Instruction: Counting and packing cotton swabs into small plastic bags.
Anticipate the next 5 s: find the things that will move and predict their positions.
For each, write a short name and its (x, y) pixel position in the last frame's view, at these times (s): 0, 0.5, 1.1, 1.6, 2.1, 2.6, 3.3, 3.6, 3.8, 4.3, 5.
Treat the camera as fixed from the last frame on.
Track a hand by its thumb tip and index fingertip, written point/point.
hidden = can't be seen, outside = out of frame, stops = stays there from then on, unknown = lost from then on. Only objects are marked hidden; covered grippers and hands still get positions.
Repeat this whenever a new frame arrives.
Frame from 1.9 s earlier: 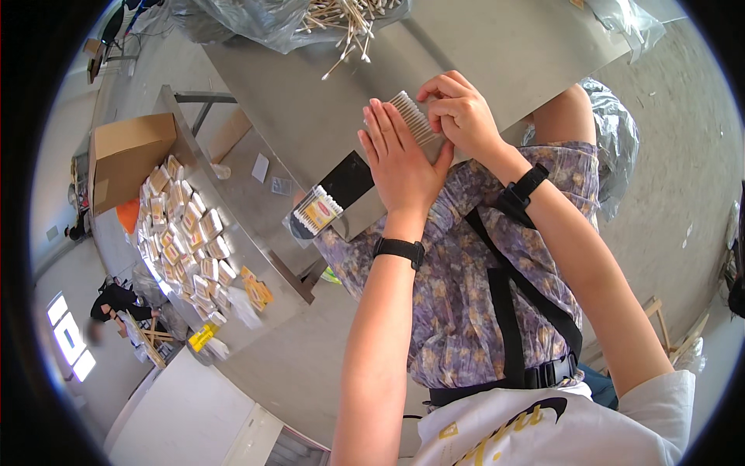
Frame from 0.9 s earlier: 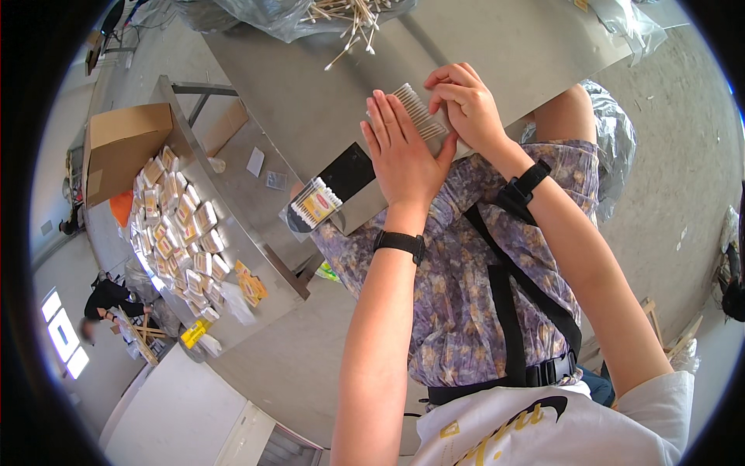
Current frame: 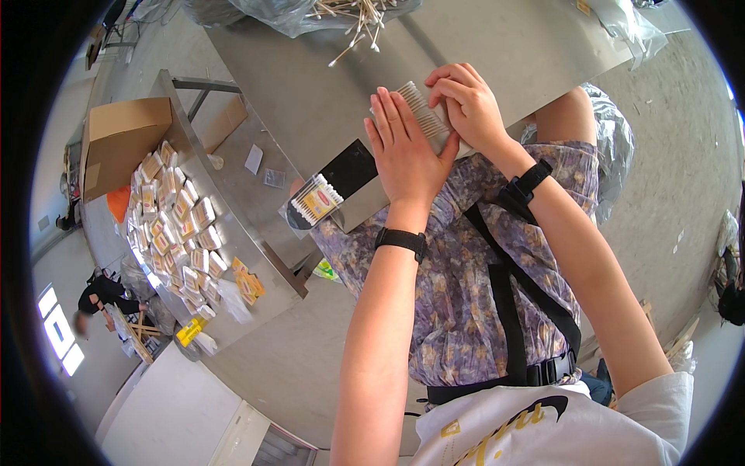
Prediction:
small plastic swab bag with yellow label: (315, 199) (315, 199) (315, 199) (315, 199) (315, 199) (315, 199) (315, 199) (315, 199) (325, 198) (333, 191) (326, 194)
bunch of wooden cotton swabs: (417, 111) (417, 111) (419, 112) (422, 118) (419, 123) (410, 132) (366, 160) (366, 159) (361, 165) (348, 181) hidden
left hand: (456, 131)/(394, 93) (455, 130)/(394, 93) (456, 131)/(394, 92) (457, 133)/(396, 94) (438, 142)/(396, 106) (345, 149)/(330, 127) (316, 164)/(313, 140) (290, 178)/(272, 167) (280, 186)/(279, 186) (299, 171)/(315, 176) (281, 187)/(305, 200)
right hand: (446, 96)/(436, 101) (444, 96)/(433, 100) (441, 93)/(429, 95) (415, 81)/(413, 80) (416, 90)/(416, 86) (409, 88)/(402, 58) (346, 142)/(327, 115) (352, 137)/(329, 112) (348, 142)/(325, 118) (332, 156)/(311, 131) (327, 152)/(321, 131)

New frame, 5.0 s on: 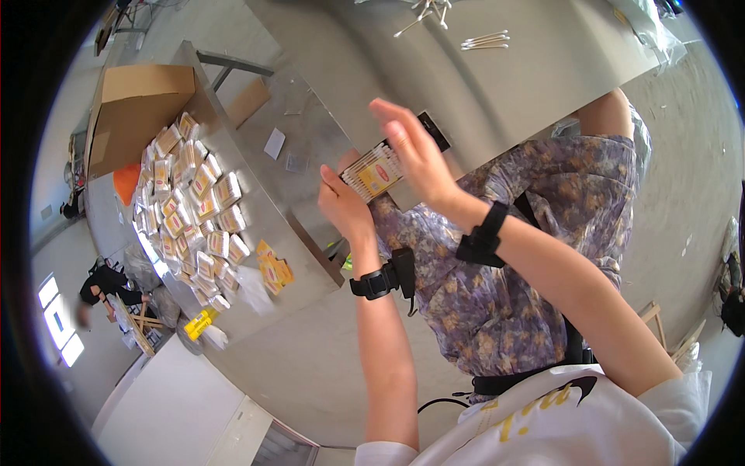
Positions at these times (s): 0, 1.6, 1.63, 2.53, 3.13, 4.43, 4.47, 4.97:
bunch of wooden cotton swabs: hidden (465, 65) (465, 67) (458, 104) (463, 90) (451, 89) (450, 90) (438, 76)
few spare cotton swabs: (485, 41) (475, 99) (475, 98) hidden hidden hidden hidden hidden
left hand: (323, 163)/(345, 181) (468, 110)/(459, 98) (469, 110)/(457, 96) (468, 109)/(440, 75) (456, 102)/(450, 93) (479, 105)/(420, 60) (480, 110)/(422, 64) (469, 88)/(405, 50)
right hand: (389, 124)/(377, 104) (492, 84)/(478, 68) (490, 86)/(476, 70) (472, 95)/(454, 76) (487, 84)/(476, 73) (490, 75)/(485, 51) stops

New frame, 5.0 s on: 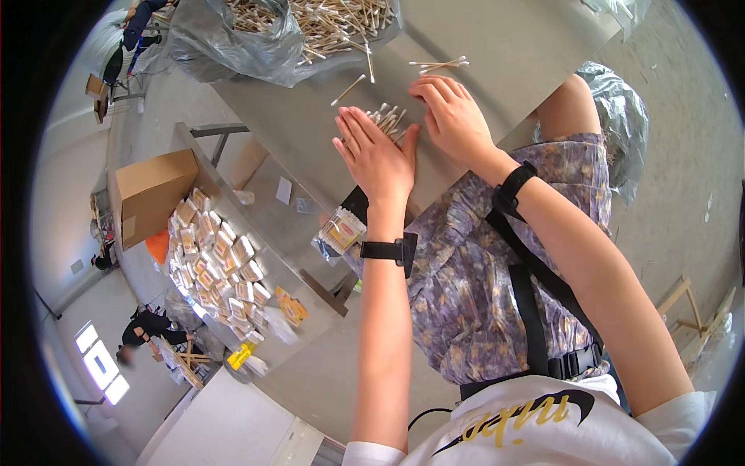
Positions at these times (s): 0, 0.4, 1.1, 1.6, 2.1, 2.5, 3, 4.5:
bunch of wooden cotton swabs: (383, 123) (392, 136) (365, 120) (383, 136) (391, 144) (392, 138) (393, 131) (392, 144)
left hand: (414, 125)/(348, 109) (432, 157)/(365, 136) (412, 132)/(339, 118) (422, 144)/(354, 127) (419, 166)/(361, 139) unknown
right hand: (428, 110)/(417, 91) (427, 108)/(417, 88) (425, 109)/(413, 92) (426, 107)/(415, 90) (425, 108)/(415, 89) (429, 107)/(416, 91) (427, 105)/(415, 90) (429, 127)/(429, 122)

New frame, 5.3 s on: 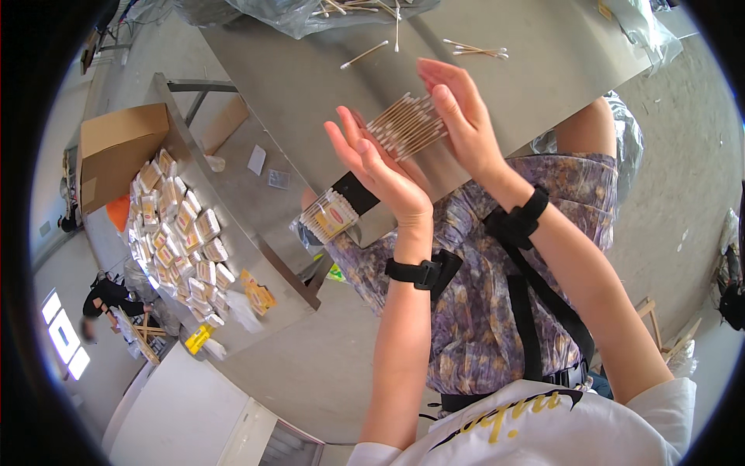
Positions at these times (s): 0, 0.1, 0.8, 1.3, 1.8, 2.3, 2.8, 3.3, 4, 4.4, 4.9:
bunch of wooden cotton swabs: (405, 126) (405, 127) (413, 141) (420, 135) (419, 130) stops
left hand: (353, 142)/(329, 124) (346, 144)/(324, 124) (350, 141)/(336, 111) (447, 143)/(380, 108) (456, 147)/(395, 111) (458, 142)/(395, 107) stops
right hand: (434, 88)/(427, 62) (436, 83)/(420, 62) (446, 85)/(414, 71) (460, 84)/(458, 58) (456, 118)/(443, 108) (452, 129)/(454, 135) unknown

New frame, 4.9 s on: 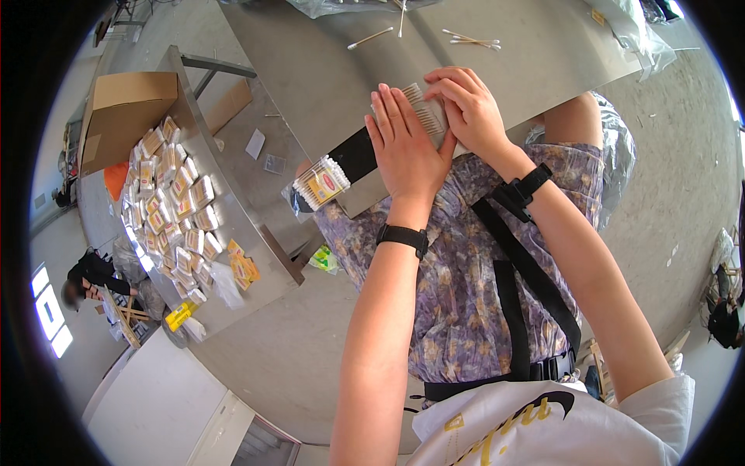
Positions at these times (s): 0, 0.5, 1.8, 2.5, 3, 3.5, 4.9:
small plastic swab bag with yellow label: (321, 183) (321, 183) (321, 183) (321, 183) (340, 178) (345, 176) (333, 183)
bunch of wooden cotton swabs: (419, 111) (417, 111) (375, 146) (374, 147) (362, 158) hidden hidden
left hand: (452, 124)/(395, 89) (452, 124)/(394, 89) (332, 144)/(318, 124) (339, 142)/(336, 121) (297, 164)/(305, 171) (306, 155)/(319, 165) (288, 166)/(305, 181)
right hand: (444, 99)/(433, 98) (436, 97)/(428, 97) (367, 117)/(352, 88) (361, 126)/(344, 96) (352, 131)/(330, 103) unknown

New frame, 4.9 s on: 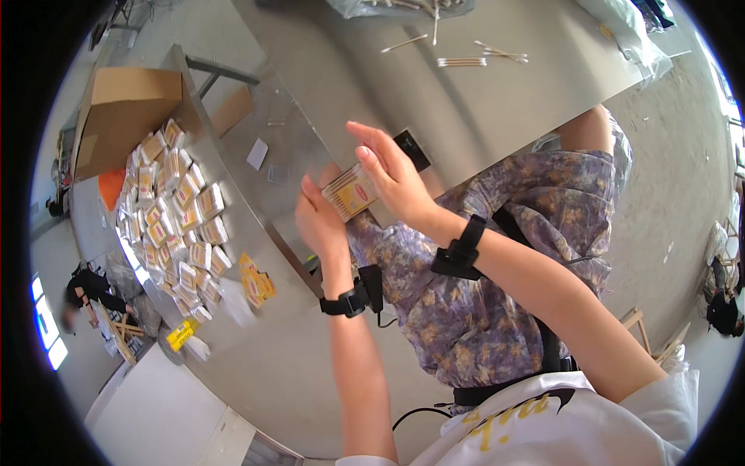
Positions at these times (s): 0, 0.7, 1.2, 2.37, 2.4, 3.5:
few spare cotton swabs: (502, 52) (473, 45) (434, 119) (430, 121) (433, 118) (436, 127)
left hand: (306, 174)/(321, 191) (427, 127)/(411, 109) (425, 127)/(418, 106) (427, 129)/(412, 111) (430, 128)/(415, 110) (434, 135)/(423, 119)
right hand: (360, 149)/(351, 125) (482, 54)/(479, 51) (424, 65)/(415, 47) (433, 94)/(422, 83) (438, 70)/(425, 55) (447, 102)/(441, 93)

